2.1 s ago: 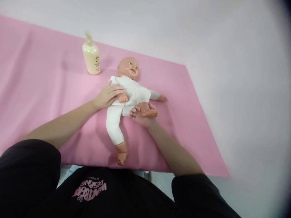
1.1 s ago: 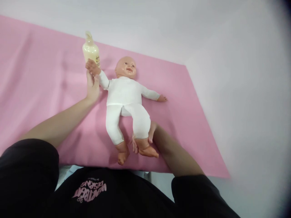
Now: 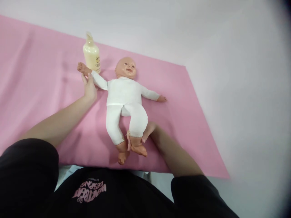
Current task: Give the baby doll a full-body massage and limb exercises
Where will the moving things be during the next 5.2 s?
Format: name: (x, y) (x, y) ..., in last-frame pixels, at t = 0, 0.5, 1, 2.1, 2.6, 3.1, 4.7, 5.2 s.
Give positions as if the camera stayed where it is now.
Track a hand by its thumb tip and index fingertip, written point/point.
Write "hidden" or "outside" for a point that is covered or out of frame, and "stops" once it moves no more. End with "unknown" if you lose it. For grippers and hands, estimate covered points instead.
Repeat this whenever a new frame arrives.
left hand: (88, 73)/(88, 67) (114, 94)/(118, 84) unknown
right hand: (144, 142)/(131, 146) (149, 106)/(139, 115) (146, 111)/(135, 118) (146, 107)/(136, 111) (143, 145)/(128, 144) (153, 115)/(142, 120) (150, 130)/(135, 133) (146, 101)/(140, 110)

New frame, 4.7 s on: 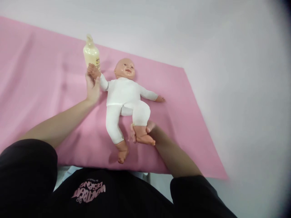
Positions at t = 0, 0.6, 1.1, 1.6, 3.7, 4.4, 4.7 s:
left hand: (98, 78)/(93, 70) (119, 99)/(123, 95) unknown
right hand: (149, 131)/(134, 134) (145, 102)/(139, 111) (143, 141)/(129, 142) (152, 112)/(140, 118) (141, 130)/(127, 130) (148, 106)/(135, 112) (139, 102)/(133, 108)

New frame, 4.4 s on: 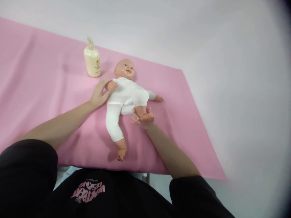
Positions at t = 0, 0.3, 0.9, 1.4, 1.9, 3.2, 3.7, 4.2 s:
left hand: (112, 91)/(112, 80) (117, 97)/(121, 91) (91, 76)/(90, 76) (113, 92)/(114, 82) (116, 96)/(121, 92) (92, 74)/(93, 76) (109, 86)/(106, 76) (118, 98)/(122, 91)
right hand: (147, 107)/(134, 113) (139, 102)/(132, 108) (140, 139)/(125, 139) (140, 104)/(134, 112) (136, 104)/(131, 110) (143, 147)/(130, 143) (150, 121)/(136, 126) (139, 104)/(134, 111)

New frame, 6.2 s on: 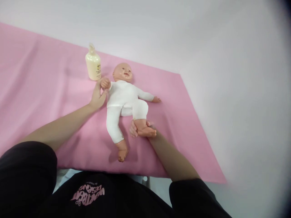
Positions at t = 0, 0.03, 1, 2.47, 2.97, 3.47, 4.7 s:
left hand: (107, 90)/(106, 78) (109, 92)/(110, 81) (118, 103)/(124, 101) (90, 80)/(88, 76) (97, 79)/(91, 72) (117, 100)/(122, 94) (94, 78)/(92, 76)

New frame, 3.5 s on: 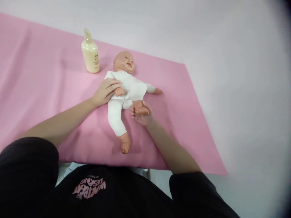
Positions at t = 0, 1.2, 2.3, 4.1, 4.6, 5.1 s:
left hand: (116, 93)/(121, 87) (91, 71)/(90, 68) (109, 84)/(108, 73) (89, 72)/(89, 72) (88, 70)/(89, 71) (115, 93)/(117, 82)
right hand: (141, 99)/(134, 107) (138, 135)/(128, 134) unknown

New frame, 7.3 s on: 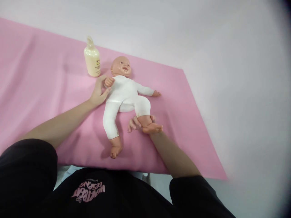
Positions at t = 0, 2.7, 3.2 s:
left hand: (111, 89)/(109, 78) (102, 81)/(101, 72) (117, 96)/(122, 90)
right hand: (155, 113)/(142, 124) (152, 117)/(140, 125) (141, 100)/(136, 112)

